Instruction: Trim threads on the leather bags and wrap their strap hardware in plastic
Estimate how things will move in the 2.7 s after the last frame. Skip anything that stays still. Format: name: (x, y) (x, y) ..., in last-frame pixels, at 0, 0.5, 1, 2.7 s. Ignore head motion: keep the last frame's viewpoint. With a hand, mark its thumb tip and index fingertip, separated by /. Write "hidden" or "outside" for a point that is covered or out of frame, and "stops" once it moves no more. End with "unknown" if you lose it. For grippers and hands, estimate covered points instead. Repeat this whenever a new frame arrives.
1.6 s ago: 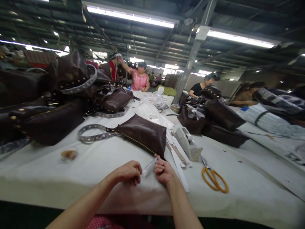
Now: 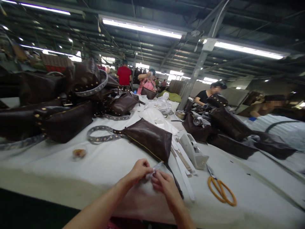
dark brown leather bag with studded strap and buckle: (152, 140) (150, 137) (151, 139) (143, 130)
small narrow clear plastic sleeve: (156, 168) (152, 167) hidden (144, 155)
left hand: (151, 169)/(147, 167) (147, 167)/(147, 171) (165, 172)/(161, 177) unknown
right hand: (154, 170)/(152, 171) (168, 180)/(168, 171) (158, 185)/(160, 177) (167, 138)/(164, 137)

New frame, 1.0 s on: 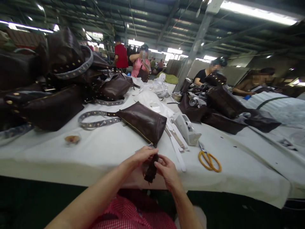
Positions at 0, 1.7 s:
dark brown leather bag with studded strap and buckle: (145, 122) (139, 115)
right hand: (153, 163)/(156, 156) (164, 121)/(161, 120)

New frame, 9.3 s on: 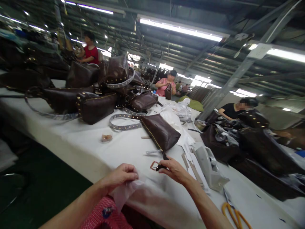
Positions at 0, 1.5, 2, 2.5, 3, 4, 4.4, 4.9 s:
translucent white wrapping sheet: (125, 191) (130, 185) (133, 185) (132, 183) (132, 181) (134, 172) (138, 159) (137, 158)
left hand: (139, 178)/(136, 181) (140, 180)/(139, 180) (142, 179)/(141, 180) (142, 175)/(143, 177) (145, 174)/(146, 178) (146, 160)/(144, 160) (155, 153)/(151, 158) (151, 162)/(151, 159)
right hand: (157, 170)/(158, 172) (153, 168)/(153, 172) (152, 170)/(152, 174) (150, 174)/(147, 174) (148, 180)/(145, 169) (155, 164)/(150, 164) (158, 158)/(153, 159) (161, 157)/(155, 158)

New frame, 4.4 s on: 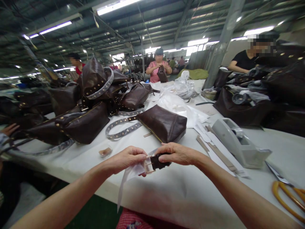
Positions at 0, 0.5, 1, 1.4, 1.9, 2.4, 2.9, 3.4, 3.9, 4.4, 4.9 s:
translucent white wrapping sheet: (131, 174) (130, 173) (140, 174) (143, 170) (141, 166) (145, 162) (143, 161) (144, 156) (146, 151) (147, 152) (147, 153)
left hand: (150, 159)/(149, 164) (149, 171)/(150, 166) (157, 163)/(157, 150) (159, 161)/(155, 140) (151, 162)/(151, 167) (150, 160)/(152, 162) (151, 156)/(151, 159) (148, 149)/(149, 153) (151, 157)/(148, 148) (151, 147)/(149, 145) (152, 147)/(150, 147)
right hand: (159, 161)/(155, 163) (161, 160)/(157, 161) (162, 162)/(157, 163) (162, 163)/(154, 162) (160, 162)/(155, 156) (161, 158)/(159, 154) (160, 156)/(156, 152) (158, 154)/(153, 153) (157, 153)/(152, 151) (156, 152)/(152, 145) (156, 151)/(150, 142)

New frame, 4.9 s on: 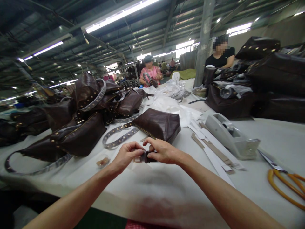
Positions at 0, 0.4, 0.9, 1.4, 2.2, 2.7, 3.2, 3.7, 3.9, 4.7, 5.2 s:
translucent white wrapping sheet: (142, 158) (141, 159) (139, 167) (137, 166) (136, 148) (142, 152) (138, 166) (135, 171) (134, 172) stops
left hand: (145, 152)/(144, 152) (147, 156)/(143, 154) (145, 162)/(141, 159) (145, 160)/(144, 156) (139, 154)/(140, 145) (142, 157)/(147, 145) (144, 158)/(146, 163) (144, 165)/(142, 170) (146, 167)/(145, 170) (143, 170)/(149, 161) (141, 167)/(140, 171)
right hand: (150, 155)/(144, 147) (147, 156)/(143, 147) (151, 166)/(147, 156) (150, 163)/(144, 155) (147, 148)/(143, 146) (148, 155)/(143, 151) (153, 165)/(146, 157) (152, 169)/(145, 164) (151, 171)/(144, 164) (150, 169)/(143, 161) (148, 169)/(141, 163)

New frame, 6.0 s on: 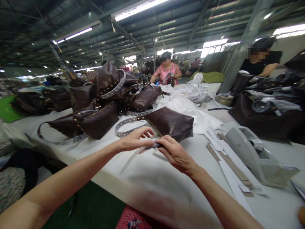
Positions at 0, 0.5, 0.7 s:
translucent white wrapping sheet: (139, 153) (153, 145) (151, 144)
left hand: (155, 144)/(155, 138) (152, 149)/(157, 147) (150, 148)/(153, 150)

